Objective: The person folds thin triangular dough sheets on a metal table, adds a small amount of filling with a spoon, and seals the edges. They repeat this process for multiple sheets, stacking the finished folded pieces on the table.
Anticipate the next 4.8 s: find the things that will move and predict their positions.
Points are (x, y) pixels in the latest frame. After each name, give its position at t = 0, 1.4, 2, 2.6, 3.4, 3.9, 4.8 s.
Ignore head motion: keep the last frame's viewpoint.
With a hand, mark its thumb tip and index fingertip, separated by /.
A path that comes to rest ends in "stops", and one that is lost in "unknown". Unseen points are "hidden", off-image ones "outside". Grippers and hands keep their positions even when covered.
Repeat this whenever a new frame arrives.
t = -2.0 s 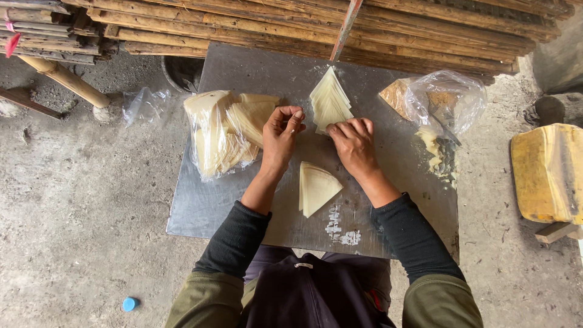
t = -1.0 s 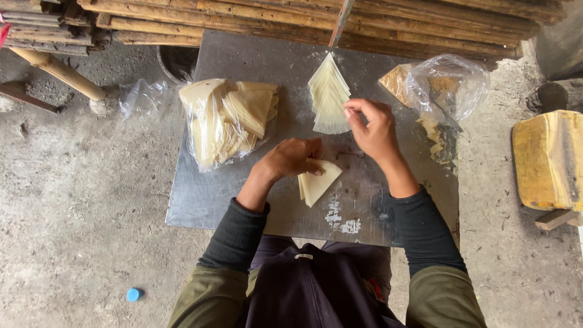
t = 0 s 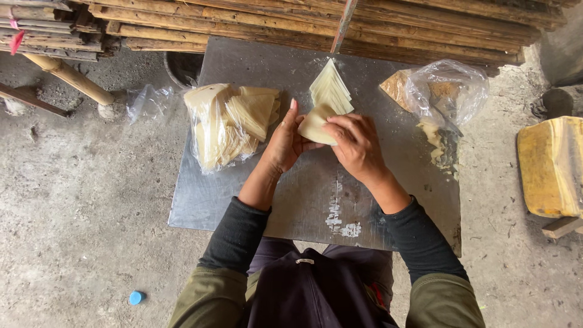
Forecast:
stack of triangular dough sheets: (317, 126) (327, 113) (324, 114) (323, 118) (309, 114) (297, 107) (318, 117)
thin triangular dough sheet: hidden hidden hidden (331, 121) (372, 105) (332, 120) (328, 139)
left hand: (291, 102)/(320, 117) (315, 117)/(328, 110) (324, 127)/(329, 110) (325, 127)/(327, 112) (304, 107)/(301, 100) (286, 102)/(286, 94) (305, 111)/(311, 102)
right hand: (330, 136)/(326, 127) (326, 137)/(334, 124) (328, 137)/(335, 136) (338, 126)/(338, 124) (376, 104)/(375, 105) (337, 137)/(333, 129) (345, 130)/(349, 121)

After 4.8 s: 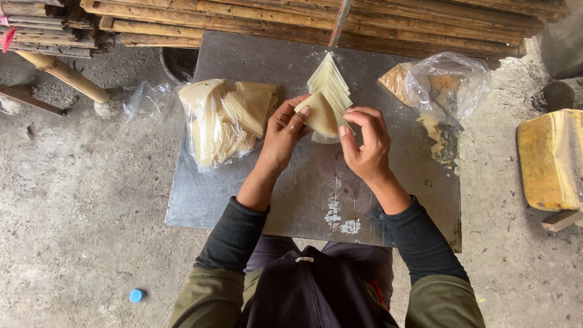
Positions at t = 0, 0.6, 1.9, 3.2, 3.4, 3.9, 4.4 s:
stack of triangular dough sheets: (318, 114) (328, 114) (298, 101) (300, 104) (298, 103) (297, 103) (305, 107)
thin triangular dough sheet: hidden hidden hidden (373, 101) (334, 120) (330, 126) (327, 134)
left hand: (305, 108)/(310, 98) (328, 126)/(328, 104) (284, 102)/(286, 87) (287, 104)/(289, 89) (285, 103)/(288, 87) (284, 104)/(285, 88) (292, 107)/(294, 92)
right hand: (346, 127)/(349, 117) (335, 130)/(339, 120) (337, 142)/(332, 135) (383, 102)/(381, 101) (347, 115)/(344, 111) (333, 139)/(329, 131) (331, 140)/(335, 130)

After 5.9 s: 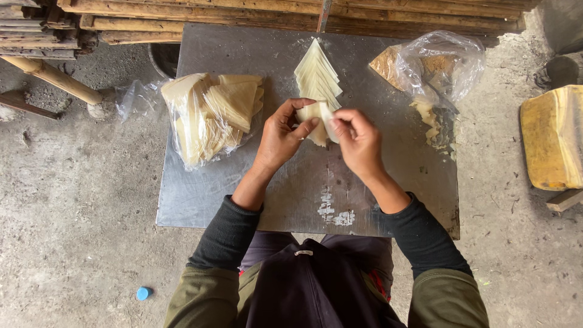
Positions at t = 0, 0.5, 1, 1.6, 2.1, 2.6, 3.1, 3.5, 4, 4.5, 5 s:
stack of triangular dough sheets: (312, 119) (279, 96) (279, 97) (301, 104) (323, 114) (322, 115) (322, 118) (318, 122) (315, 126) (282, 105) (277, 101)
thin triangular dough sheet: (329, 121) (318, 118) (315, 126) (316, 142) (316, 142) (316, 142) (316, 142) hidden hidden hidden hidden
thin triangular dough sheet: hidden hidden hidden hidden hidden hidden hidden (335, 128) (331, 131) (357, 105) (313, 130)
left hand: (316, 122)/(313, 104) (271, 94)/(265, 83) (272, 96)/(266, 83) (294, 106)/(293, 92) (320, 123)/(323, 102) (322, 126)/(322, 105) (326, 129)/(323, 108) (322, 125)/(319, 109) (319, 123)/(316, 110) (268, 97)/(267, 88) (261, 95)/(258, 86)
right hand: (332, 121)/(333, 120) (324, 124)/(321, 119) (321, 144)/(315, 138) (338, 120)/(338, 115) (326, 129)/(334, 113) (335, 125)/(337, 120) (334, 124)/(338, 120) (347, 115)/(345, 113) (337, 121)/(335, 117) (367, 99)/(365, 97) (321, 144)/(315, 136)

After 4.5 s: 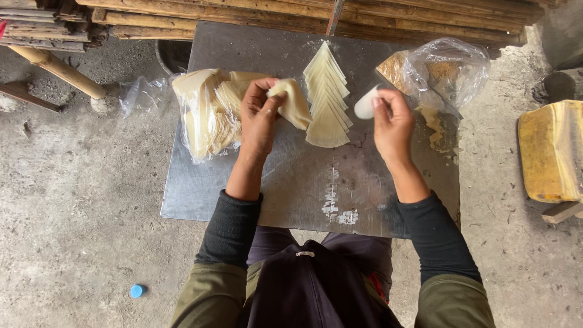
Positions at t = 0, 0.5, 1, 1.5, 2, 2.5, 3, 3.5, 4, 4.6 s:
stack of triangular dough sheets: (291, 102) (287, 98) (287, 98) (314, 112) (321, 109) (320, 117) (320, 114) (297, 99) stops
thin triangular dough sheet: (367, 104) (324, 126) (322, 127) (323, 142) (323, 142) (323, 142) (323, 142) (323, 142) hidden hidden
thin triangular dough sheet: hidden hidden hidden hidden hidden (334, 117) (339, 111) (369, 103) (324, 133) (323, 133)
left hand: (279, 93)/(278, 85) (272, 91)/(270, 82) (274, 92)/(271, 81) (308, 106)/(308, 95) (326, 116)/(323, 100) (324, 116)/(323, 103) (324, 118)/(322, 104) (289, 95)/(285, 83) (284, 94)/(280, 82) (289, 96)/(285, 84)
right hand: (375, 100)/(372, 98) (328, 143)/(322, 134) (324, 148)/(320, 141) (329, 127)/(335, 112) (333, 119)/(336, 108) (341, 119)/(341, 115) (332, 123)/(335, 113) (365, 106)/(364, 102) (325, 150)/(322, 142) (322, 154)/(318, 146)

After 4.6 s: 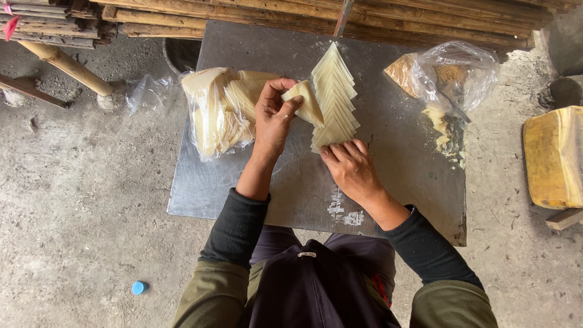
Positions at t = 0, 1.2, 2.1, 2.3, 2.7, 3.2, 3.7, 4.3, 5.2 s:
stack of triangular dough sheets: (304, 101) (328, 117) (326, 118) (317, 111) (303, 102) (304, 103) (314, 109) (331, 118) (334, 119)
thin triangular dough sheet: (330, 136) (332, 150) (332, 150) (332, 150) hidden hidden hidden hidden hidden
thin triangular dough sheet: hidden hidden (345, 119) (361, 115) (331, 138) (328, 142) (332, 153) stops
left hand: (297, 98)/(294, 86) (329, 116)/(330, 104) (334, 121)/(328, 105) (320, 109)/(313, 99) (300, 96)/(293, 85) (303, 98)/(295, 88) (314, 103)/(309, 92) (333, 114)/(333, 106) (337, 120)/(334, 110)
right hand: (328, 156)/(324, 148) (342, 123)/(344, 115) (345, 120)/(345, 117) (369, 110)/(372, 105) (335, 147)/(332, 139) (326, 163)/(322, 155) (339, 148)/(340, 144) (338, 125)/(346, 116) (350, 122)/(353, 121)

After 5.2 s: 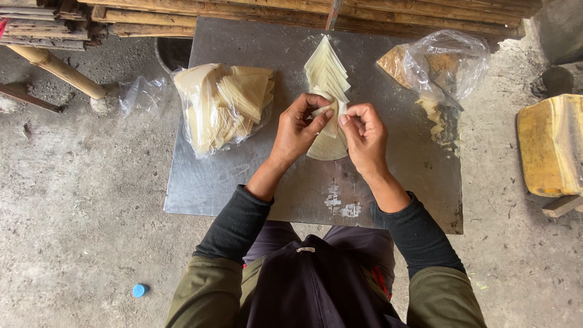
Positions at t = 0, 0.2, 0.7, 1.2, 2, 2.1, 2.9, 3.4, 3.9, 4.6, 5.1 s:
stack of triangular dough sheets: (326, 115) (325, 117) (325, 116) (302, 100) (303, 100) (303, 100) (326, 111) (327, 113) (325, 114) (298, 100) (301, 101)
thin triangular dough sheet: (342, 113) (342, 113) (346, 114) (327, 134) (325, 143) (325, 143) (327, 155) (327, 155) (327, 155) (327, 155) hidden
thin triangular dough sheet: hidden hidden hidden hidden hidden hidden hidden hidden (338, 113) (335, 130) (326, 150)
left hand: (329, 115)/(326, 105) (324, 111)/(318, 104) (321, 109)/(315, 101) (291, 89)/(284, 87) (292, 91)/(287, 88) (293, 91)/(287, 88) (325, 112)/(323, 101) (330, 117)/(327, 104) (332, 119)/(325, 105) (290, 92)/(282, 84) (295, 93)/(287, 85)
right hand: (342, 116)/(345, 116) (351, 113)/(352, 112) (349, 113)/(348, 109) (328, 138)/(328, 135) (321, 162)/(318, 155) (320, 162)/(318, 155) (331, 118)/(340, 105) (336, 119)/(338, 112) (340, 116)/(341, 115) (342, 131)/(338, 123) (324, 167)/(322, 158)

